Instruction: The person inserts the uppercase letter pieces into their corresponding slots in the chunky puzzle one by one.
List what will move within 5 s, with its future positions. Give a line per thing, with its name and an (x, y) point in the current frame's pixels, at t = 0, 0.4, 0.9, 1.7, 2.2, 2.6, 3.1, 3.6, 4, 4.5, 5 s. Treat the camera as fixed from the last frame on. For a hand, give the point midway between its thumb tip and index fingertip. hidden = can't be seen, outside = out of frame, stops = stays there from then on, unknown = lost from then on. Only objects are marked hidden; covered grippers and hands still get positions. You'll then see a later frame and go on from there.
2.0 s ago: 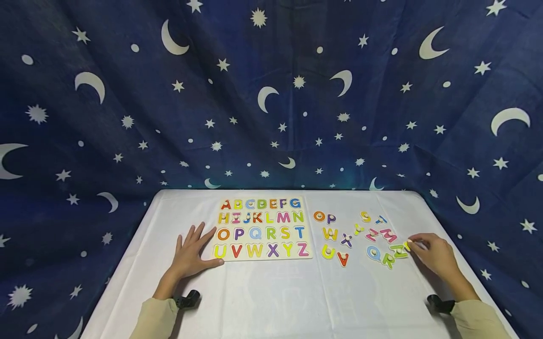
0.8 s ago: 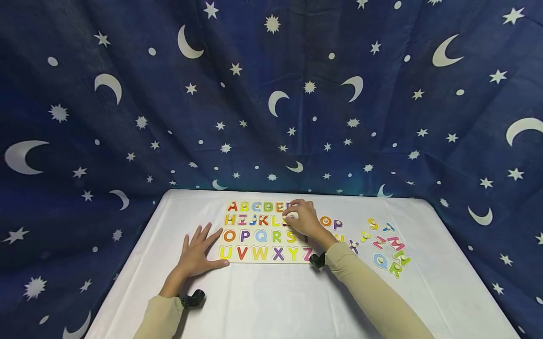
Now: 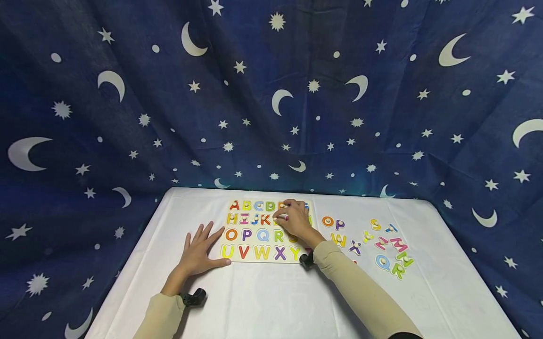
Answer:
pink letter M piece: (399, 245) (399, 245) (399, 245) (397, 241) (398, 242) (396, 237) (372, 223) (314, 217) (291, 220) stops
right hand: (276, 220) (282, 216) (338, 214) (402, 240) (406, 246) (405, 240) (377, 223) (317, 216) (294, 218) (292, 220) (304, 218)

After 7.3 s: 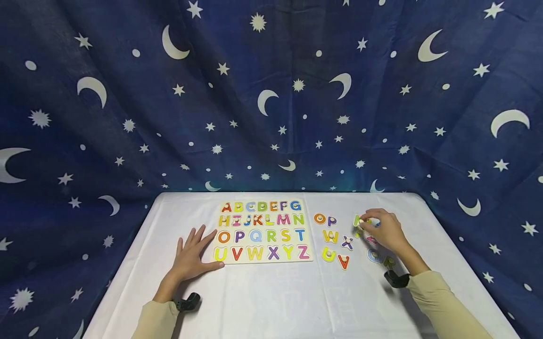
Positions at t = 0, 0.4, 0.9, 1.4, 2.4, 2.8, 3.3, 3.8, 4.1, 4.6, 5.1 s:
green letter N piece: (358, 221) (318, 214) (296, 219) stops
orange letter O piece: (320, 218) hidden hidden hidden (319, 219) (319, 219) (312, 214) (257, 223) (231, 231) (221, 237) (221, 237)
right hand: (364, 223) (323, 213) (300, 217) (300, 219) (322, 219) (322, 219) (314, 215) (259, 222) (232, 231) (223, 236) (225, 232)

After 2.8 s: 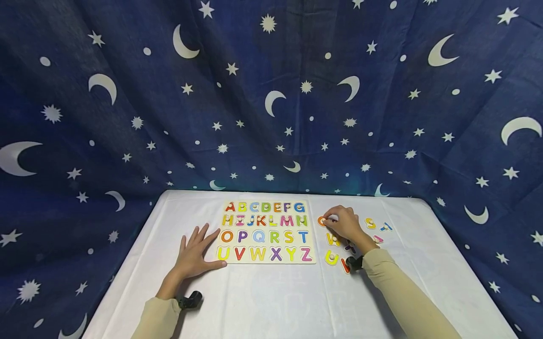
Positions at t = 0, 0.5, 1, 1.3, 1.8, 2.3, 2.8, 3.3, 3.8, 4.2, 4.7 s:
orange letter O piece: (322, 221) (316, 216) (261, 223) (235, 231) (225, 236) stops
purple letter P piece: (335, 224) (335, 224) (335, 224) (335, 224) (335, 224) (335, 224) (335, 224) (335, 223) (335, 224) (330, 221) (284, 219)
right hand: (326, 221) (318, 217) (262, 223) (236, 231) (226, 236) (229, 232) (286, 212) (333, 220) (338, 224) (333, 221) (286, 217)

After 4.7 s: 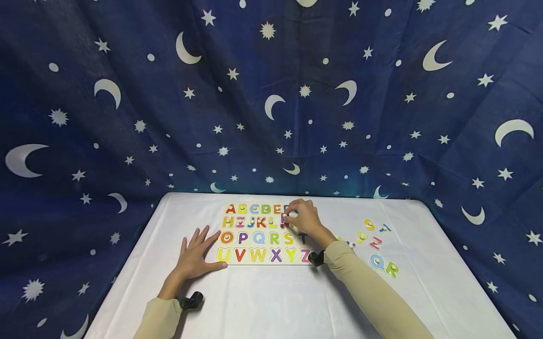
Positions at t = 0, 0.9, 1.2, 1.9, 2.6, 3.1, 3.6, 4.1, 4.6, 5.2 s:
purple letter P piece: (283, 220) (241, 237) stops
light blue letter Q piece: (377, 262) (377, 262) (377, 262) (377, 262) (377, 262) (377, 259) (353, 241) (279, 230) (258, 237) (258, 236)
right hand: (286, 218) (242, 238) (242, 237) (302, 228) (372, 260) (379, 262) (355, 242) (281, 231) (259, 238) (261, 233)

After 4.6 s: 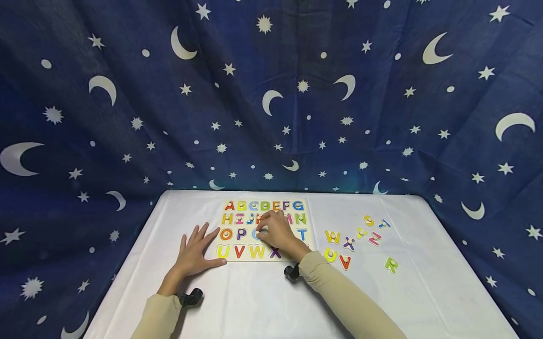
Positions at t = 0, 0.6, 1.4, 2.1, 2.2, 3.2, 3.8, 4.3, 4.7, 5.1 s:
green letter R piece: (391, 266) (391, 266) (391, 264) (391, 263) (391, 263) (318, 233) (272, 235) stops
right hand: (258, 235) (260, 230) (342, 217) (396, 266) (396, 266) (320, 233) (275, 235) (274, 234) (309, 219) (360, 216)

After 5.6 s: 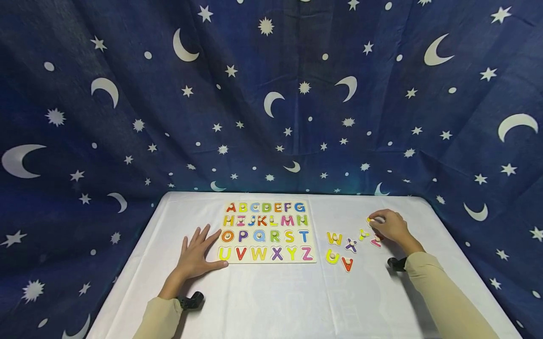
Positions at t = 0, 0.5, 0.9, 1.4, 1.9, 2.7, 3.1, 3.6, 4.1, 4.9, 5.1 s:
yellow letter S piece: (371, 221) (370, 221) (368, 221) (339, 214) (298, 230) (289, 236) stops
blue letter T piece: (386, 225) (386, 225) (386, 225) (386, 225) (386, 225) (386, 225) (386, 225) (385, 225) (385, 225) (378, 222) (367, 219)
right hand: (372, 223) (375, 223) (374, 221) (343, 215) (300, 230) (290, 236) (326, 221) (387, 223) (390, 228) (384, 223) (373, 220)

